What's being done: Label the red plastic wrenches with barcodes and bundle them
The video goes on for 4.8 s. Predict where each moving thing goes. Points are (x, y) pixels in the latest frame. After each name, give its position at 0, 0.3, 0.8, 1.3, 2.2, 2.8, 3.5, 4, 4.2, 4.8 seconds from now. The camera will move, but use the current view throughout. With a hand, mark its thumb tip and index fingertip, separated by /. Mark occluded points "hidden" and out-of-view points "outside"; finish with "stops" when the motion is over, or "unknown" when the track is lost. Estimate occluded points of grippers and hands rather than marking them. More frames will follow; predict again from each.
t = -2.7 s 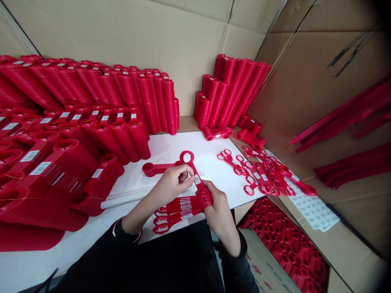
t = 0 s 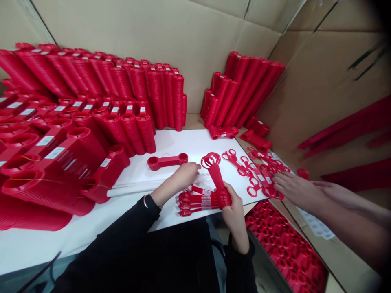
bunch of red plastic wrenches: (208, 198) (211, 199) (210, 200) (209, 198) (189, 199) (188, 198) (188, 199) (187, 200) (189, 198) (186, 197)
left hand: (197, 172)/(200, 174) (201, 179)/(204, 181) (203, 182)/(205, 183) (204, 179)/(202, 182) (189, 185)/(185, 190) (189, 186)/(186, 191) (189, 188)/(185, 191) (190, 185)/(186, 190) (191, 181)/(187, 186) (190, 172)/(185, 178)
right hand: (221, 196)/(216, 182) (221, 196)/(217, 184) (222, 195)/(217, 184) (222, 197)/(216, 182) (196, 192)/(191, 180) (197, 195)/(192, 179) (196, 196)/(191, 180) (197, 194)/(192, 179) (200, 194)/(192, 179) (201, 190)/(190, 174)

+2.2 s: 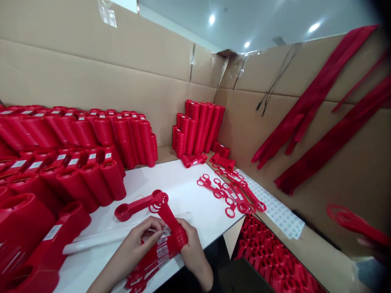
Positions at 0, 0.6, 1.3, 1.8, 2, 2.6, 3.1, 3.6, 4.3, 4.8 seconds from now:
bunch of red plastic wrenches: (166, 246) (166, 245) (166, 246) (165, 248) (167, 245) (161, 245) (161, 246) (160, 246) (154, 253) (167, 247)
left hand: (164, 228)/(160, 237) (165, 230)/(162, 236) (165, 232)/(162, 237) (165, 229)/(162, 235) (164, 223)/(161, 230) (161, 214)/(158, 222) (161, 213)/(158, 221) (161, 213)/(159, 220) (149, 199)/(139, 185) (144, 208)/(146, 202)
right hand: (173, 234)/(166, 221) (176, 237)/(168, 220) (175, 238)/(168, 220) (175, 236)/(168, 219) (178, 235)/(168, 219) (177, 230)/(163, 215) (176, 232)/(162, 214) (175, 232)/(162, 214) (170, 236)/(155, 221) (180, 235)/(171, 217)

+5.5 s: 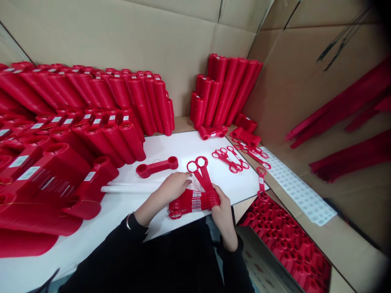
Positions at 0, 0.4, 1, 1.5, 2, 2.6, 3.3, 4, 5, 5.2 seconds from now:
bunch of red plastic wrenches: (199, 199) (200, 200) (201, 200) (190, 195) (188, 197) (188, 197) (191, 201) (185, 211) stops
left hand: (190, 180)/(192, 182) (194, 186)/(203, 187) (200, 186)/(199, 189) (193, 177)/(192, 181) (190, 175)/(189, 180) (190, 175)/(190, 180) (198, 183)/(190, 165) (187, 185)/(187, 187) (181, 222)/(177, 220) (178, 257)/(185, 216)
right hand: (211, 198)/(206, 183) (213, 197)/(207, 184) (214, 197)/(208, 183) (203, 193)/(197, 174) (201, 194)/(195, 174) (202, 195)/(194, 175) (200, 190)/(196, 176) (196, 199)/(189, 184) (199, 200)/(192, 187) (198, 200)/(192, 186)

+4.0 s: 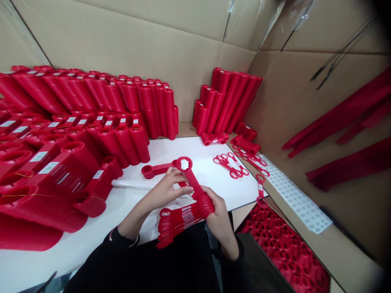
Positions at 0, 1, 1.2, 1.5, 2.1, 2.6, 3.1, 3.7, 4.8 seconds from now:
bunch of red plastic wrenches: (190, 212) (191, 211) (191, 214) (194, 207) (189, 214) (188, 215) (189, 217) (185, 219) (180, 220)
left hand: (192, 186)/(191, 189) (186, 222)/(181, 221) (183, 256)/(189, 217) (178, 218)/(178, 192) (160, 200)/(166, 196) (161, 211)/(165, 198) (165, 206)/(169, 192) (163, 198)/(166, 191) (162, 206)/(170, 189)
right hand: (200, 200)/(193, 186) (202, 202)/(196, 189) (201, 202)/(196, 188) (209, 202)/(207, 189) (205, 211)/(206, 196) (203, 211)/(201, 196) (204, 209)/(204, 195) (200, 208)/(195, 197) (197, 208)/(190, 196)

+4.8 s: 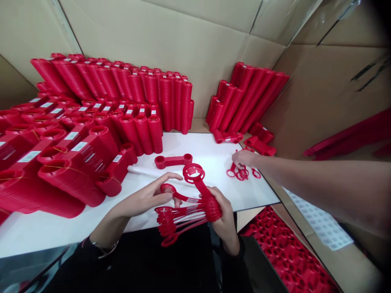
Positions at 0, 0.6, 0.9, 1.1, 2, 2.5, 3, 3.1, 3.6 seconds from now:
bunch of red plastic wrenches: (191, 211) (192, 213) (191, 213) (189, 216) (183, 208) (180, 204) (180, 208) (180, 207) (177, 210)
left hand: (175, 194)/(182, 180) (179, 206)/(188, 195) unknown
right hand: (207, 202)/(202, 189) (207, 204)/(201, 191) (205, 205)/(200, 192) (202, 205)/(196, 195) (193, 201)/(188, 188) (192, 197)/(186, 185) (191, 198)/(186, 185) (192, 196)/(187, 184) (190, 200)/(180, 186)

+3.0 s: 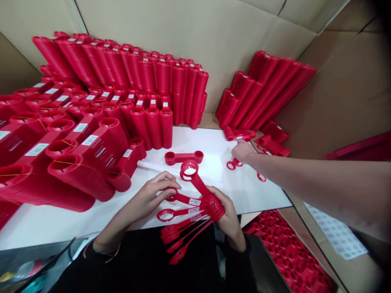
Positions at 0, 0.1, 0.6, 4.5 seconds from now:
bunch of red plastic wrenches: (195, 211) (195, 210) (193, 213) (233, 192)
left hand: (174, 189)/(180, 193) (175, 197)/(179, 201) (190, 223)/(188, 223) unknown
right hand: (205, 200)/(201, 187) (207, 198)/(203, 185) (205, 202)/(196, 188) (240, 193)/(238, 185)

